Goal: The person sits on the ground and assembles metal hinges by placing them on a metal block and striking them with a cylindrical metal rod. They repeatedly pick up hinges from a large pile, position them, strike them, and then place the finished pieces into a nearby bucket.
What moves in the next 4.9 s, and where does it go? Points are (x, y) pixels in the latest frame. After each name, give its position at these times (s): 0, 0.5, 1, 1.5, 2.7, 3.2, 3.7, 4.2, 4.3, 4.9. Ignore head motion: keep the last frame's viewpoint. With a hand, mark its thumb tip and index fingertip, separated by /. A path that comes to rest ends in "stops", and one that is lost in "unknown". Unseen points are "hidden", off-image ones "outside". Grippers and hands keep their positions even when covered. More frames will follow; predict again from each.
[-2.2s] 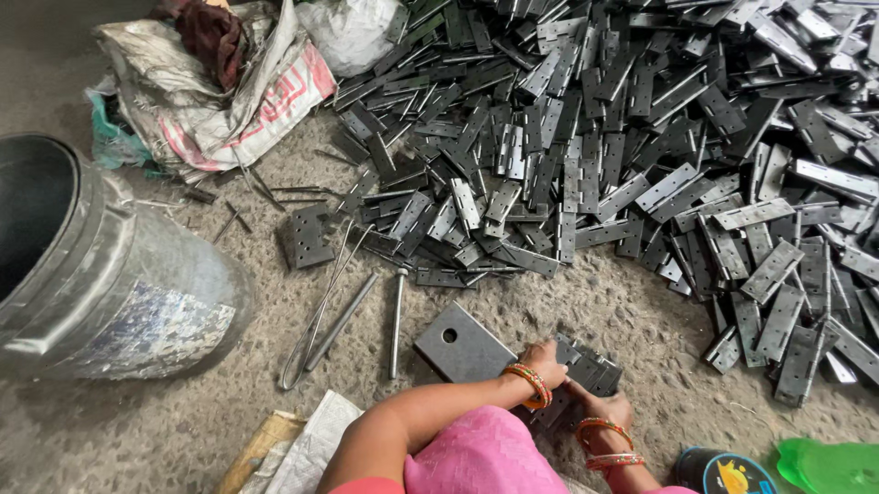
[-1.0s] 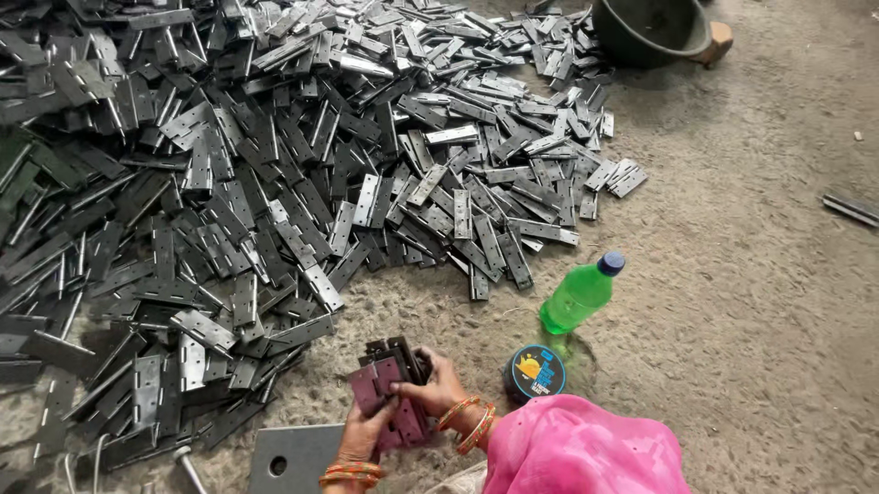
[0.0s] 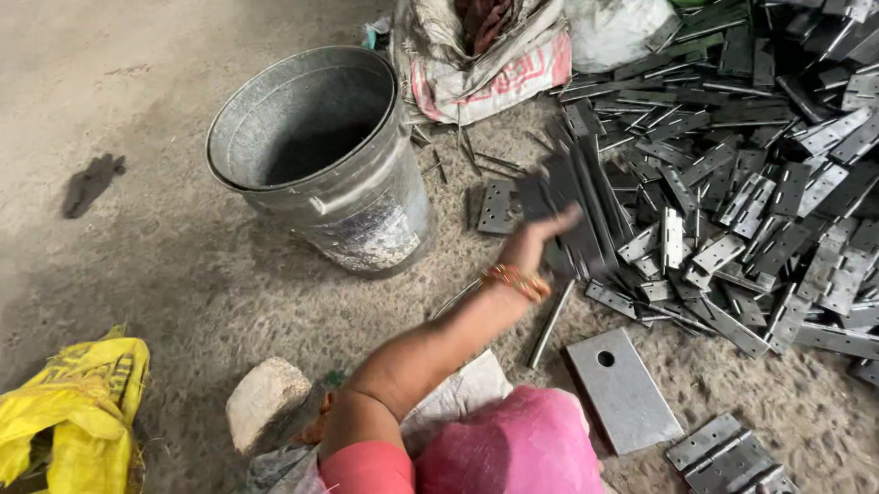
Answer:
stack of open steel hinges: (731, 464) (734, 479) (720, 491) (702, 493) (704, 480) (714, 485) (697, 439) (631, 367) (613, 320) hidden
left hand: (569, 210)/(577, 221) (511, 185)/(517, 187) (677, 450)/(674, 418) (676, 462)/(665, 405) (680, 474)/(677, 417) (696, 488)/(688, 431) (679, 467)/(664, 422) (621, 381)/(621, 345) (605, 340)/(605, 305) (444, 146)/(463, 150)
right hand: (739, 412)/(729, 419) (762, 492)/outside outside outside (696, 486)/outside (715, 478)/(712, 490) (718, 428)/(723, 453) (690, 341)/(662, 337) (678, 325)/(647, 316) (780, 446)/(757, 422)

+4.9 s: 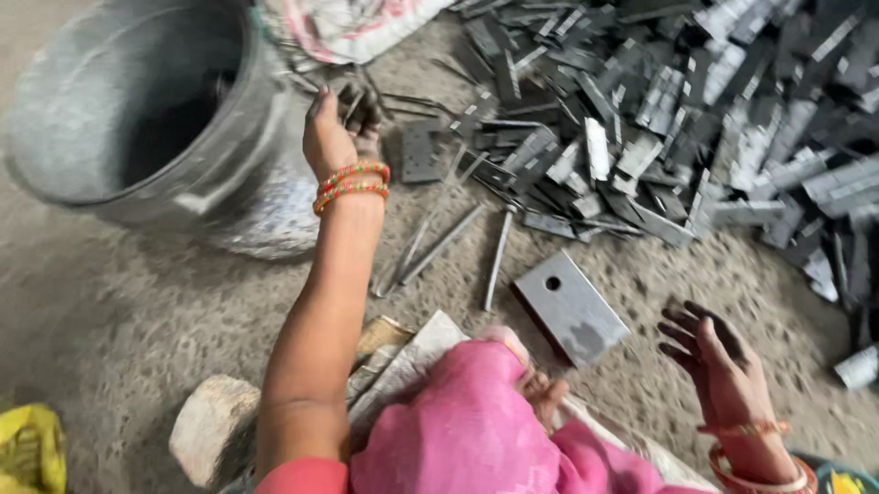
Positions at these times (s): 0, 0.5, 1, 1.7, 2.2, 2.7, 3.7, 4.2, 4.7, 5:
dark steel hinge: (549, 224) (549, 224) (554, 251) (554, 247) (644, 187) (583, 290) (628, 343) (631, 294) (596, 292) (593, 292)
plain cylindrical steel rod: (441, 244) (441, 244) (441, 244) (441, 244) (441, 244) (441, 244) (441, 244) (441, 244) (458, 234) (626, 173)
left hand: (323, 87)/(348, 89) (525, 250)/(526, 236) (512, 243)/(528, 230) (513, 245)/(512, 239) (584, 215)/(579, 198) (536, 304)/(534, 294) (591, 370)/(600, 328) (423, 273)/(416, 258) (449, 247)/(435, 250) (562, 227)/(558, 216)
right hand: (707, 323)/(685, 306) (650, 348)/(631, 340) (627, 348)/(609, 342) (612, 343)/(597, 336) (592, 334)/(580, 333) (585, 343)/(575, 338) (623, 348)/(611, 348) (611, 307)/(639, 294) (595, 307)/(607, 296) (595, 306)/(604, 297)

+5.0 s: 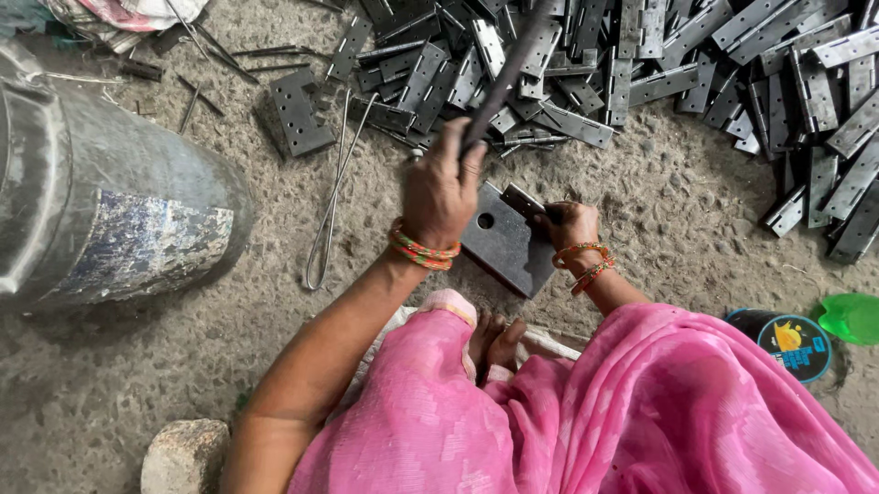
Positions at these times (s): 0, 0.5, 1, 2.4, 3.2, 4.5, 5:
dark steel hinge: (527, 207) (514, 211) (509, 222) (545, 229) (530, 222) (525, 225) (546, 223)
plain cylindrical steel rod: (505, 77) (463, 177) (483, 230) (475, 240) (524, 166) (550, 175) (411, 182)
left hand: (471, 153)/(465, 141) (453, 205)/(447, 206) (460, 255)/(442, 254) (456, 263)/(437, 261) (472, 243)/(468, 197) (489, 238)/(483, 209) (406, 207)/(397, 215)
right hand: (538, 217)/(544, 205) (528, 225)/(533, 214) (518, 241)/(527, 235) (541, 233)/(551, 219) (526, 225)/(532, 216) (522, 233)/(529, 219) (549, 220)/(551, 215)

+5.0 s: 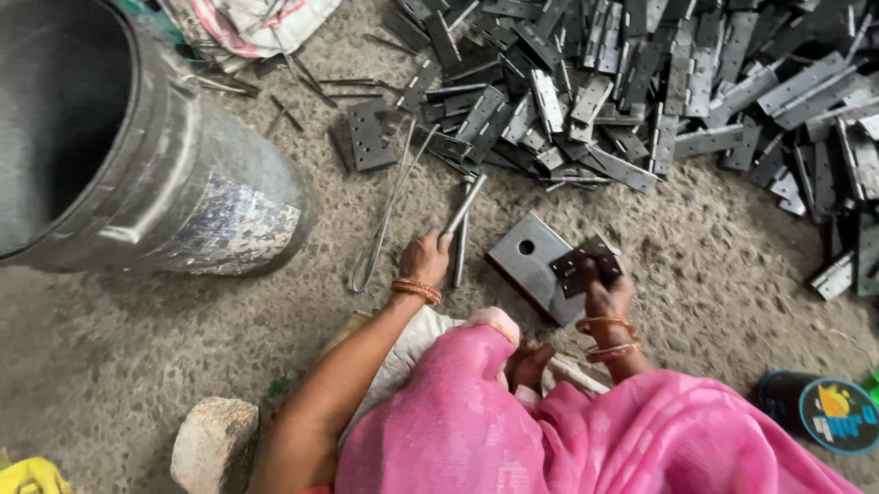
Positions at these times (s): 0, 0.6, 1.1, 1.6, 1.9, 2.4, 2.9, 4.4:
dark steel hinge: (584, 266) (553, 244) hidden hidden hidden hidden hidden hidden
plain cylindrical steel rod: (461, 210) (408, 228) stops
dark steel hinge: (489, 133) (489, 133) (489, 133) (489, 133) (489, 133) (481, 150) (553, 167) (614, 286)
left hand: (450, 234)/(440, 241) (536, 244)/(535, 244) (197, 84)/(217, 64) (469, 190)/(462, 189) (480, 178)/(473, 158) (464, 190)/(455, 168) (533, 194)/(522, 177) (574, 304)/(568, 297)
right hand: (587, 263)/(590, 259) (576, 226)/(559, 233) (643, 230)/(611, 231) (675, 293)/(650, 286) (655, 299)/(632, 294) (619, 298)/(600, 295) (600, 294)/(582, 291) (596, 293)/(598, 274)

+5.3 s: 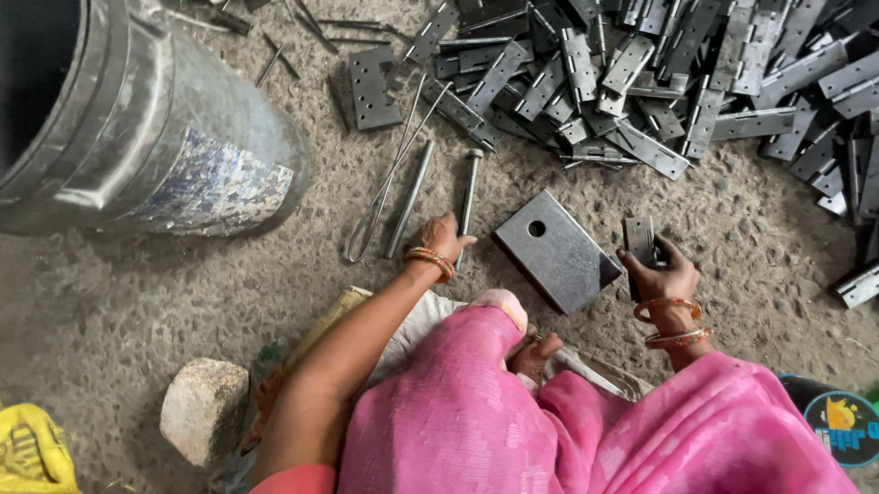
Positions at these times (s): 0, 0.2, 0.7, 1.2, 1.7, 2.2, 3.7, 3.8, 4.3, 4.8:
long steel bolt with head: (467, 206) (465, 202) (543, 128) (537, 210) (556, 145) (532, 236) hidden hidden (802, 177) (579, 238)
dark steel hinge: (640, 252) (615, 220) (584, 224) (570, 234) (568, 229) (558, 241) (592, 239) (591, 238) (580, 239) (574, 239)
left hand: (473, 240)/(452, 225) (472, 243)/(454, 228) (503, 171)/(497, 177) (500, 227)/(492, 226) (508, 200)/(503, 202) (491, 255)/(477, 252) (516, 184)/(530, 157) (515, 219)/(534, 177) (546, 201)/(552, 173) (516, 241)/(513, 230)
right hand: (623, 256)/(654, 239) (602, 241)/(628, 212) (588, 235)/(600, 223) (580, 243)/(586, 232) (567, 248)/(586, 230) (563, 259)/(575, 251) (582, 239)/(606, 228) (581, 239)/(601, 230) (570, 241)/(587, 231) (572, 245)/(584, 231)

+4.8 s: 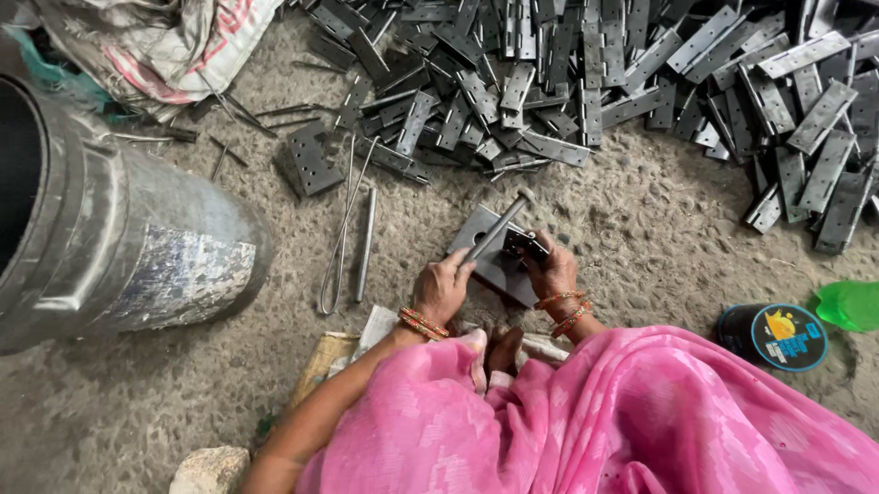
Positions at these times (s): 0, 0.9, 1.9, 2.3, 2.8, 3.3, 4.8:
long steel bolt with head: (492, 233) (420, 249) (420, 249) (420, 249) (420, 249) (420, 249) (449, 162)
dark steel hinge: (523, 246) (613, 270) stops
dark steel hinge: (391, 161) (391, 161) (383, 179) (424, 135) (497, 238) (539, 250) (517, 262)
left hand: (470, 261)/(467, 252) (419, 225)/(404, 223) (405, 199)/(397, 206) (423, 174)/(422, 169) (482, 271)/(476, 261) (522, 280)/(509, 276) (436, 216)/(429, 211)
right hand: (524, 251)/(530, 236) (626, 246)/(642, 234) (567, 264)/(568, 253) (526, 278)/(524, 269) (517, 289)/(515, 283) (540, 255)/(531, 255) (535, 274)/(542, 268)

